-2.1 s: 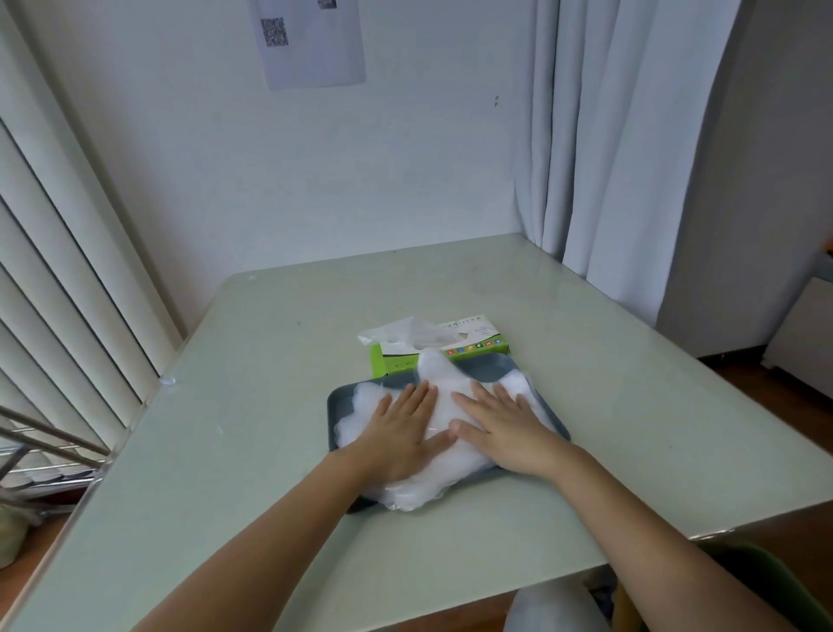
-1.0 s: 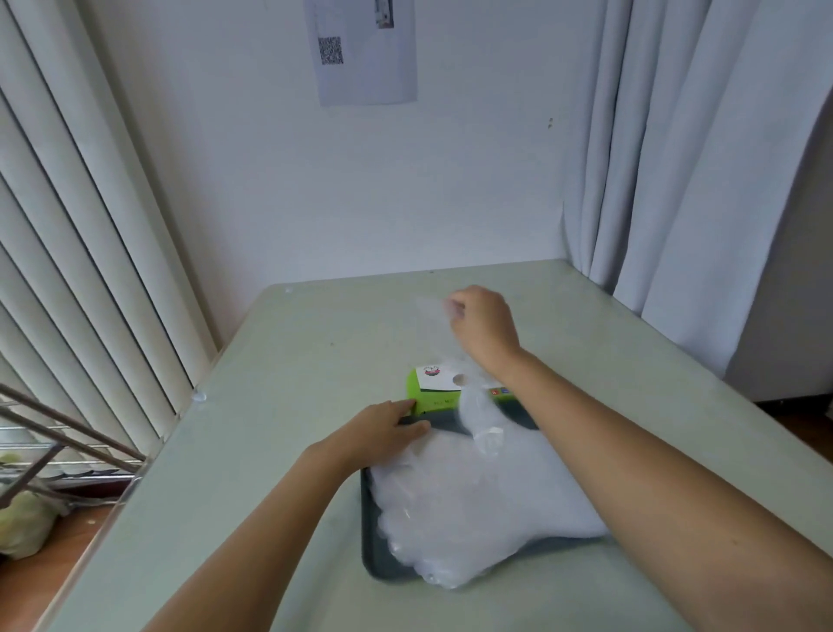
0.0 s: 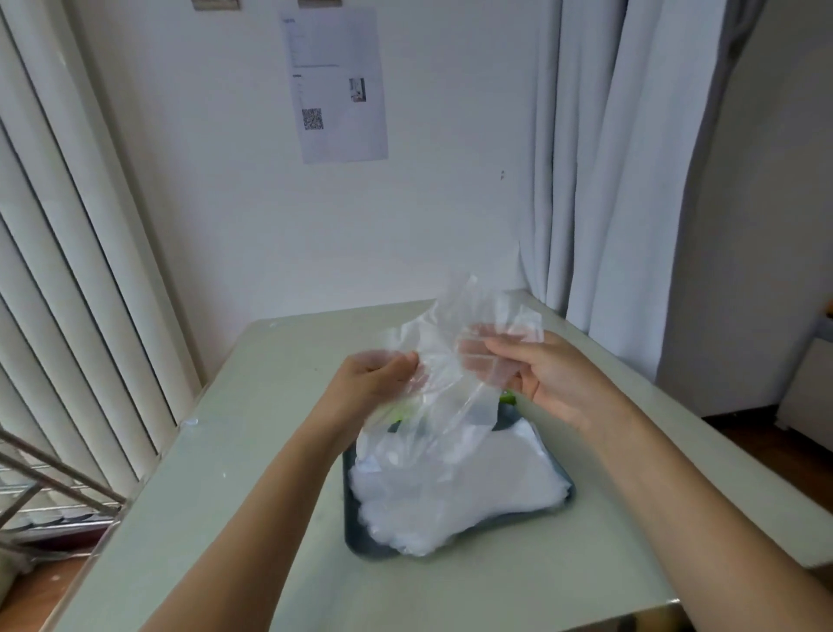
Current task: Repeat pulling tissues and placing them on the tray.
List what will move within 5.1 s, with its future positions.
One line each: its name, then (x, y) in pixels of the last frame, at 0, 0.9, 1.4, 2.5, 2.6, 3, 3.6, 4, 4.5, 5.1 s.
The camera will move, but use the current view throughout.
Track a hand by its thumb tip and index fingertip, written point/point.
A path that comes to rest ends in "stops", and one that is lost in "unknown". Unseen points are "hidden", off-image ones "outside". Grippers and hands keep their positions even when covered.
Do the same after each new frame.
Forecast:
clear plastic glove: (445, 371) (452, 477) (464, 480) (457, 474) stops
left hand: (417, 355)/(415, 383) (452, 433)/(442, 434) (468, 430)/(467, 403) (492, 498)/(493, 451) (492, 497)/(495, 452) (491, 498)/(494, 452) (490, 499)/(493, 452) (490, 499)/(493, 453) (465, 508)/(481, 487) (379, 546)/(399, 537)
right hand: (486, 341)/(468, 333) (536, 470)/(550, 471) (543, 466)/(548, 468) (475, 449)/(484, 438) (476, 445)/(487, 435) (470, 450)/(479, 440) (482, 443)/(453, 431) (474, 398)/(459, 395) (471, 461)/(462, 437) (443, 499)/(460, 437)

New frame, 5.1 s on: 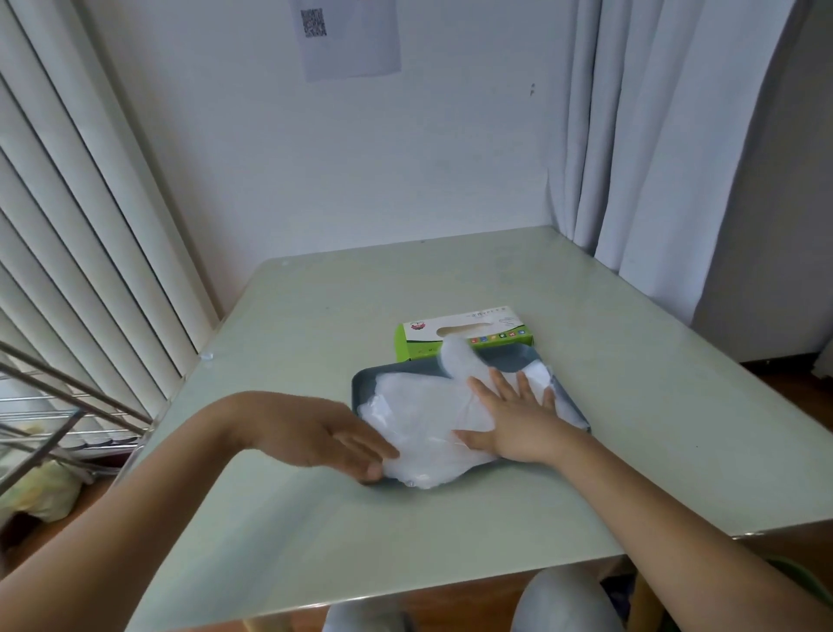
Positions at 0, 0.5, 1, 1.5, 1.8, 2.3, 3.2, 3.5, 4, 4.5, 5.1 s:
green and white glove box: (463, 332) (463, 332) (463, 332) (453, 331) (450, 331) (455, 330) (460, 323) (456, 304) stops
clear plastic glove: hidden hidden hidden hidden hidden (449, 328) (500, 229) (476, 251) (473, 344) (453, 388) (465, 418)
left hand: (380, 476)/(402, 467) (434, 414)/(442, 388) (448, 444)/(438, 379) (412, 343)/(402, 321) (430, 345)/(412, 313) (433, 357)/(421, 321) (431, 346)/(425, 326) (448, 253)/(458, 262) (458, 294)/(459, 307) (449, 341)/(445, 359) (450, 353)/(448, 321)
right hand: (450, 433)/(470, 374) (441, 440)/(465, 376) (432, 513)/(463, 397) (477, 326)/(467, 323) (451, 331)/(443, 334) (455, 330)/(453, 332) (524, 208)/(517, 205) (499, 234)/(478, 236) (524, 297)/(482, 308) (505, 329)/(496, 352) (540, 390)/(544, 397)

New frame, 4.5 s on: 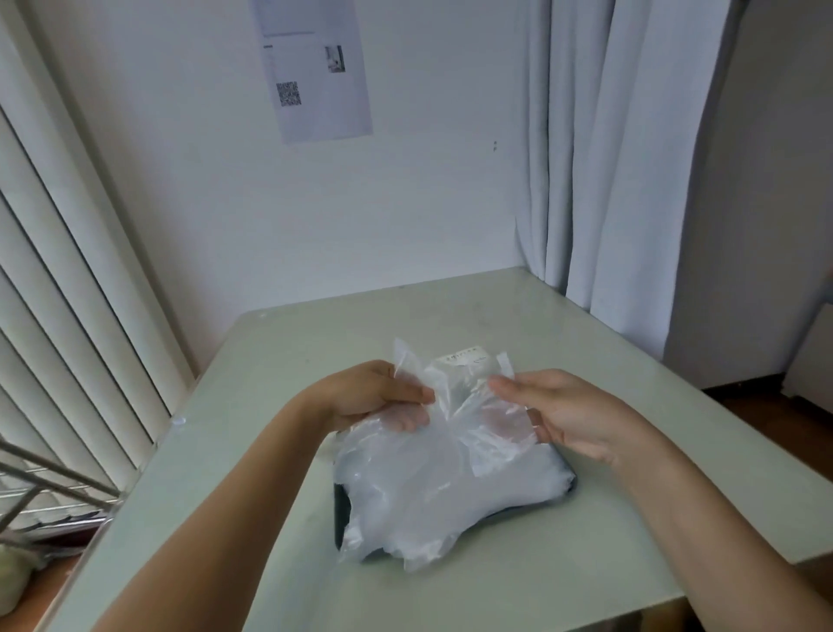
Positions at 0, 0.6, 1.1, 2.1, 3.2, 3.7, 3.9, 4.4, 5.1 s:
green and white glove box: (449, 369) (449, 369) (449, 369) (449, 369) (421, 360) (418, 363) (418, 364) (430, 373) (418, 377)
clear plastic glove: (436, 450) (452, 476) (451, 474) (440, 474) stops
clear plastic glove: hidden hidden hidden hidden hidden (424, 375) (424, 373) (435, 323) (435, 323)
left hand: (431, 397)/(427, 416) (433, 406)/(429, 373) (499, 485)/(486, 428) (386, 533)/(378, 441) (418, 388)/(390, 365) (420, 394)/(390, 363) (420, 394)/(390, 363) (412, 405)/(391, 367) (411, 298)/(394, 322)
right hand: (485, 384)/(478, 406) (525, 438)/(530, 445) (521, 418)/(535, 413) (453, 505)/(458, 422) (412, 378)/(437, 377) (418, 375)/(433, 377) (431, 363)/(424, 365) (456, 295)/(455, 297) (466, 284)/(466, 281)

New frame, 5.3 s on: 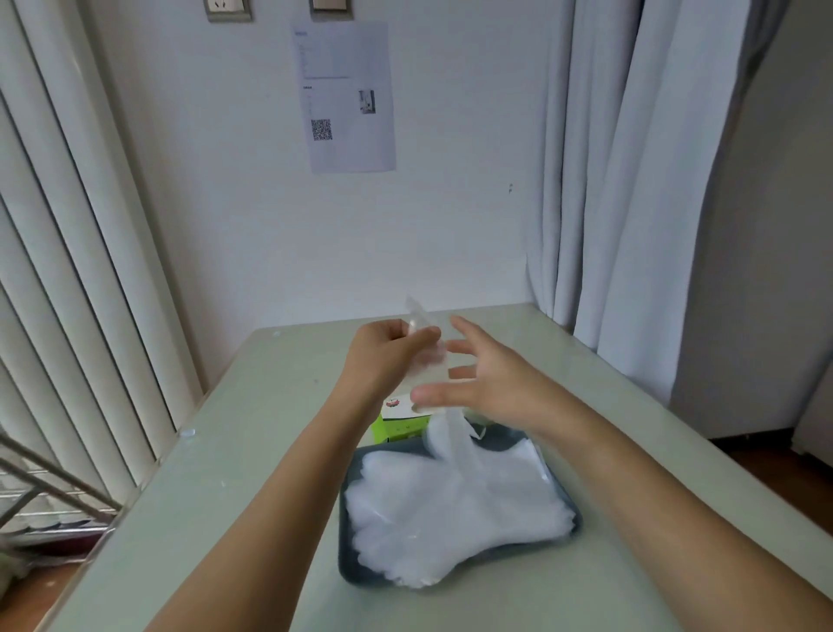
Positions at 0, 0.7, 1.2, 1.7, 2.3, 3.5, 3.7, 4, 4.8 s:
green and white glove box: (419, 414) (419, 414) (419, 414) (419, 414) (419, 414) (431, 403) (428, 400) (432, 403) (436, 407)
clear plastic glove: (436, 378) (488, 437) (469, 431) (451, 498) (453, 511) (455, 518) stops
left hand: (436, 329)/(430, 350) (441, 399)/(444, 423) (453, 404)/(459, 404) (410, 479)/(417, 457) (488, 505)/(484, 457) (416, 428)/(399, 404) (425, 419)/(400, 401) (427, 426)/(394, 387) (427, 428)/(397, 390)
right hand: (409, 398)/(441, 316) (503, 396)/(487, 372) (512, 401)/(494, 373) (533, 486)/(527, 461) (523, 489)/(520, 457) (453, 398)/(440, 393) (427, 397)/(424, 401) (412, 409)/(419, 400) (430, 399)/(429, 404)

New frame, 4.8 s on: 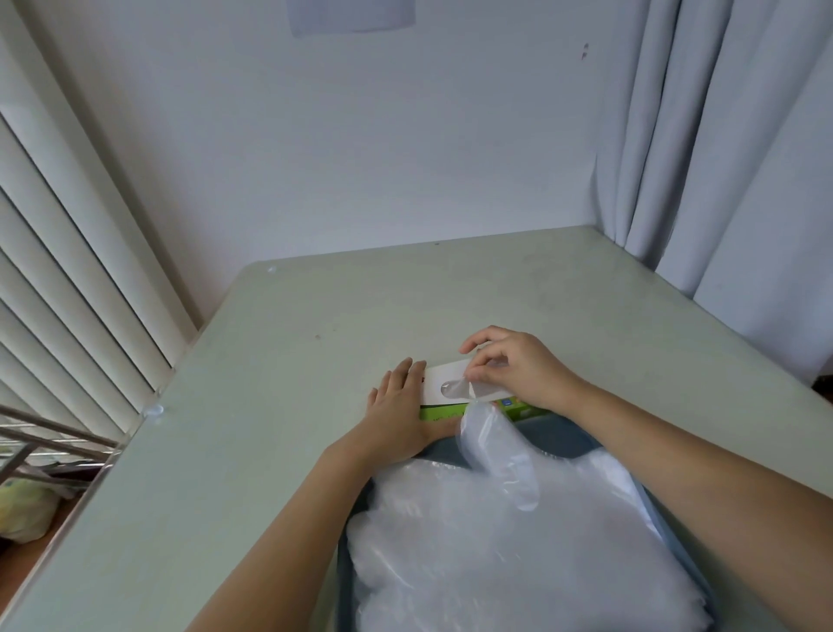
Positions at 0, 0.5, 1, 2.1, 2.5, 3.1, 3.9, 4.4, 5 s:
clear plastic glove: (463, 384) (495, 328) (568, 392) (481, 514) (504, 572) (523, 589) (524, 572) (503, 560) (503, 560)
left hand: (463, 413)/(421, 355) (463, 413)/(421, 356) (530, 316)/(537, 320) (437, 438)/(418, 436) (484, 491)/(474, 493) (648, 452)/(592, 474) (573, 496)/(552, 476) (548, 547)/(539, 467) outside/(454, 482)
right hand: (466, 372)/(466, 379) (521, 288)/(515, 291) (553, 306)/(531, 326) (576, 465)/(598, 495) (581, 539)/(615, 544) (585, 529)/(595, 539) (596, 513)/(605, 512) (644, 476)/(629, 442) (619, 623)/(534, 489)

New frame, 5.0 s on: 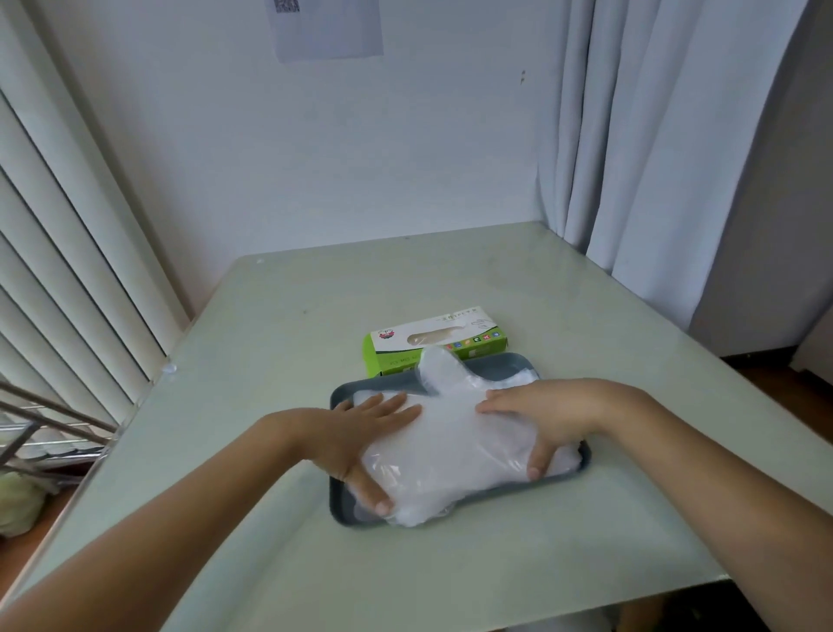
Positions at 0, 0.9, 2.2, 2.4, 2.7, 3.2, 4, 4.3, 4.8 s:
clear plastic glove: hidden hidden (444, 274) (455, 252) (456, 288) (434, 309) (433, 369) (446, 428) (461, 438)
left hand: (384, 511)/(416, 400) (419, 361)/(400, 337) (418, 365)/(401, 328) (426, 336)/(409, 327) (424, 267)/(453, 303) (411, 260)/(390, 283) (404, 290)/(389, 315) (433, 357)/(422, 367) (490, 403)/(481, 387)
right hand: (527, 475)/(474, 402) (415, 340)/(428, 345) (470, 248)/(465, 247) (488, 211)/(471, 206) (486, 232)/(469, 226) (506, 243)/(452, 281) (494, 334)/(496, 367) (515, 391)/(544, 404) (523, 404)/(547, 415)

